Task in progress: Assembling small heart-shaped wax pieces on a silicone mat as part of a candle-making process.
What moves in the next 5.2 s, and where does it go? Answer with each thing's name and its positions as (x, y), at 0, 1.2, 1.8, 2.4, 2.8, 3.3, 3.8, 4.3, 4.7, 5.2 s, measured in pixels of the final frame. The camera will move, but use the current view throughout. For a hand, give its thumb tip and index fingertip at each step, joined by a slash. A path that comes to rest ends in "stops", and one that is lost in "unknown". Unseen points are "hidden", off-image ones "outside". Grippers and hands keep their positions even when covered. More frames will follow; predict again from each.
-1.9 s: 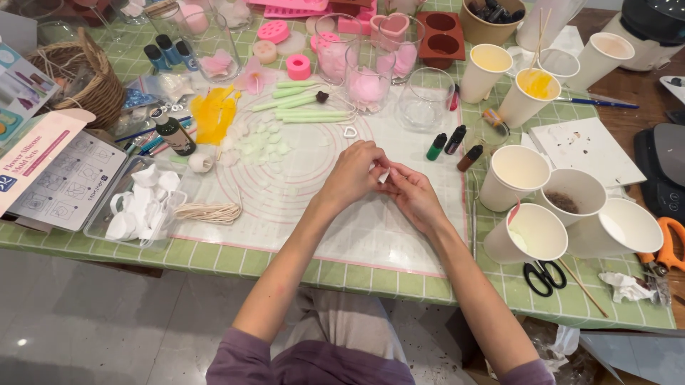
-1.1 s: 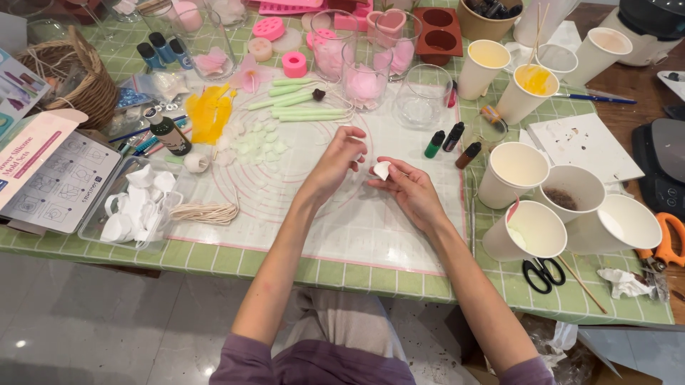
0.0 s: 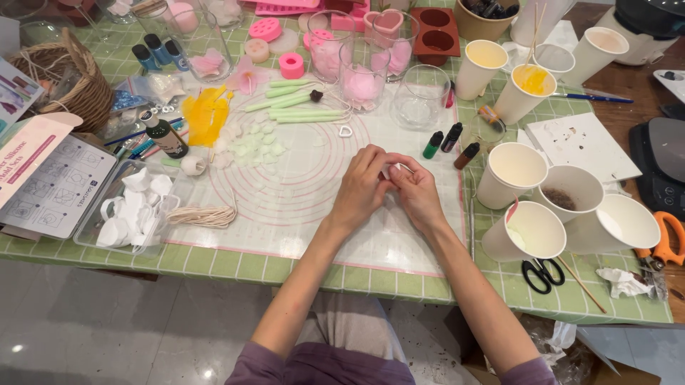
white petal mold, concave half: (388, 169) (417, 155) (410, 161) (413, 167) (413, 166) (406, 161) (411, 161) (413, 164) (414, 166) (409, 169)
white petal mold, convex half: hidden (415, 149) (410, 156) (412, 163) (411, 162) (402, 155) (402, 158) (373, 161) (371, 172) (367, 172)
left hand: (386, 181)/(391, 158) (417, 157)/(416, 137) (413, 163)/(412, 155) (416, 168)/(414, 159) (416, 167)/(414, 160) (401, 157)/(412, 153) (403, 161)/(401, 148) (370, 144)/(387, 145) (403, 174)/(398, 168) (398, 176)/(397, 170)
right hand: (393, 169)/(386, 156) (421, 156)/(414, 140) (419, 160)/(416, 136) (419, 163)/(407, 152) (419, 162)/(406, 154) (410, 162)/(411, 134) (406, 168)/(408, 151) (419, 165)/(409, 159) (412, 169)/(413, 169) (407, 174)/(409, 172)

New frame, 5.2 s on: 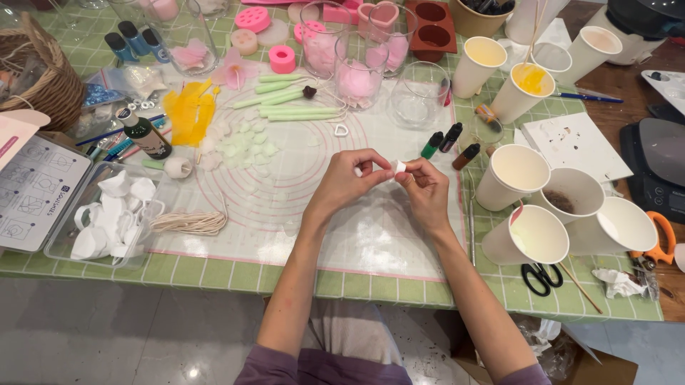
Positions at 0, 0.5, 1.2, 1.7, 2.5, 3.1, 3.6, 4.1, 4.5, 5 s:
white petal mold, concave half: (399, 168) (396, 163) (391, 159) (385, 159) (376, 165) (370, 170) (373, 170) (375, 167) stops
white petal mold, convex half: (358, 171) (341, 163) hidden hidden (234, 170) (346, 167) (350, 161) (355, 155) (363, 157) (381, 162)
pale heart-shaped wax piece: (394, 167) (377, 162) hidden hidden hidden hidden hidden hidden hidden hidden
pale heart-shaped wax piece: hidden hidden hidden (241, 185) (258, 179) (369, 169) (372, 168) (375, 166) (375, 166) hidden
left hand: (389, 176)/(388, 169) (372, 163)/(369, 160) (249, 135)/(246, 129) (235, 190)/(234, 180) (251, 182)/(246, 177) (368, 166)/(362, 165) (370, 170)/(360, 169) (356, 161)/(351, 146) (367, 166)/(364, 150) (366, 170)/(380, 151)
right hand: (397, 173)/(400, 171) (401, 166)/(396, 160) (401, 158)/(385, 150) (395, 158)/(380, 151) (385, 167)/(371, 156) (377, 173)/(363, 157) (381, 168)/(364, 158) (387, 164)/(368, 155) (389, 162)/(369, 155) (393, 162)/(377, 158)

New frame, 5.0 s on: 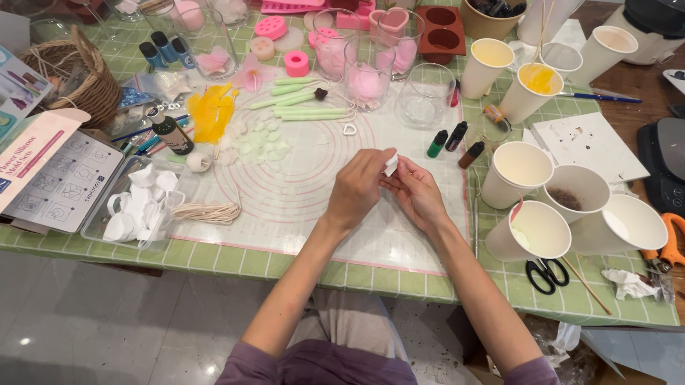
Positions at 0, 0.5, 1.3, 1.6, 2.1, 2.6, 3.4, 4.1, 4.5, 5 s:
white petal mold, concave half: (391, 168) (395, 164) (404, 157) (419, 154) (425, 158) (421, 158) (426, 161) (429, 166) (421, 154) (428, 160)
white petal mold, convex half: (391, 160) (391, 162) (405, 149) (419, 149) (424, 153) (422, 150) (424, 154) (427, 163) (422, 147) (427, 156)
left hand: (376, 169)/(389, 150) (387, 185)/(399, 169) (404, 163)/(405, 144) (414, 156)/(418, 148) (420, 160)/(426, 153) (425, 165)/(423, 151) (425, 170)/(423, 156) (425, 169)/(428, 159) (426, 157)/(423, 151) (425, 163)/(423, 156)
right hand: (405, 162)/(389, 158) (395, 171)/(386, 157) (419, 168)/(410, 138) (426, 159)/(414, 138) (441, 157)/(420, 149) (444, 157)/(421, 138) (438, 163)/(416, 141) (429, 172)/(425, 155) (446, 156)/(418, 130) (447, 151)/(422, 150)

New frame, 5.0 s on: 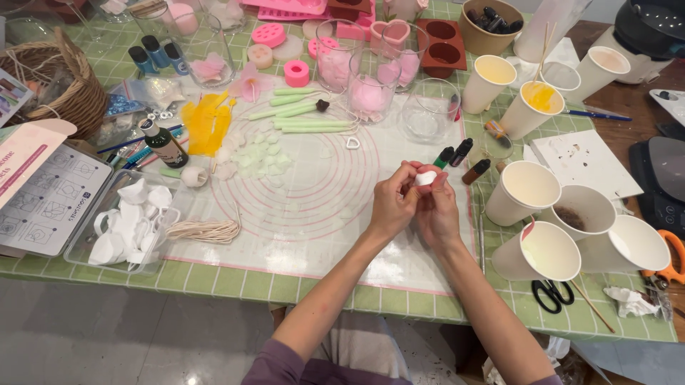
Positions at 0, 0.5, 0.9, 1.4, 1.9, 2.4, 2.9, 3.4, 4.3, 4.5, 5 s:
white petal mold, concave half: (426, 181) (422, 176) (423, 177) (416, 177) (413, 181) (411, 182) (410, 177) (410, 175) (411, 178) (414, 174) (411, 169)
white petal mold, convex half: (425, 176) (422, 171) (424, 170) (418, 169) (413, 176) (411, 177) (409, 173) (394, 175) (376, 176) (339, 168) hidden
pale heart-shaped wax piece: hidden hidden hidden hidden hidden hidden hidden hidden (406, 178) (369, 163) (240, 175)
left hand: (423, 184)/(421, 177) (414, 179)/(422, 172) (422, 183)/(399, 148) (423, 182)/(425, 171) (410, 181)/(416, 178) (407, 181)/(412, 179) (401, 164)/(414, 173) (412, 181)/(408, 168) (400, 177)/(397, 173) (363, 165)/(359, 161) (231, 179)/(229, 172)
right hand: (446, 173)/(419, 169) (423, 180)/(415, 154) (425, 183)/(431, 155) (445, 178)/(452, 150) (413, 183)/(407, 164) (411, 183)/(406, 164) (412, 181)/(406, 161) (410, 181)/(406, 170) (413, 179)/(413, 179) (417, 174)/(414, 171) (416, 170)/(415, 166)

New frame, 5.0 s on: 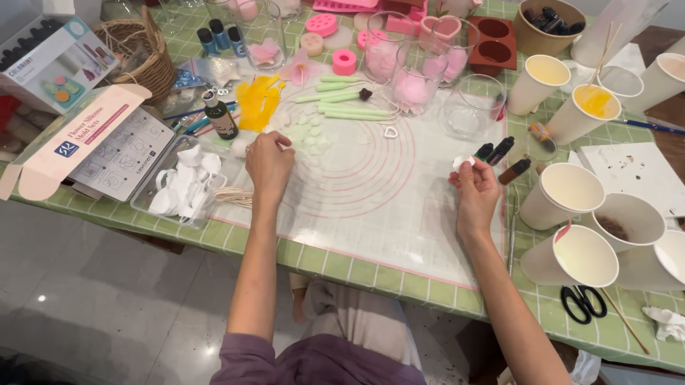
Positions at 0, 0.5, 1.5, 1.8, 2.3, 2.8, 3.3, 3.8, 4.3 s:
white petal mold, concave half: (462, 163) (453, 162) (421, 181) (423, 178) (429, 170) (425, 173) (436, 174) (457, 166) (474, 164)
white petal mold, convex half: hidden hidden (405, 165) (403, 164) (403, 160) (401, 166) (437, 167) (458, 160) (474, 159)
pale heart-shaped wax piece: hidden (319, 169) (427, 176) (428, 172) (429, 168) (426, 169) hidden hidden hidden
left hand: (288, 154)/(287, 147) (304, 175)/(319, 168) (425, 174)/(425, 167) (427, 174)/(418, 168) (405, 162)/(403, 151) (431, 177)/(430, 165) (434, 180)/(437, 150) (458, 172)/(459, 157) (473, 166)/(474, 160)
right hand: (467, 163)/(466, 159) (463, 165)/(450, 158) (432, 177)/(417, 166) (433, 177)/(417, 167) (441, 173)/(427, 163) (436, 176)/(424, 164) (451, 170)/(433, 161) (461, 172)/(464, 148) (483, 165)/(477, 148)

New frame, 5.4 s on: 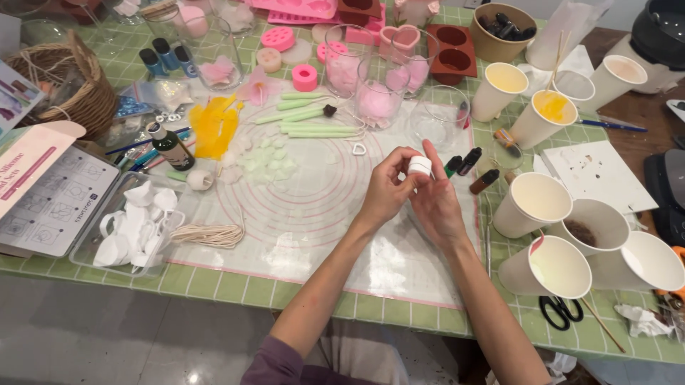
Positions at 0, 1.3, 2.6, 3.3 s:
right hand: (451, 183)/(426, 145) (434, 173)/(422, 151) (440, 170)/(423, 157) (440, 170)/(422, 159)

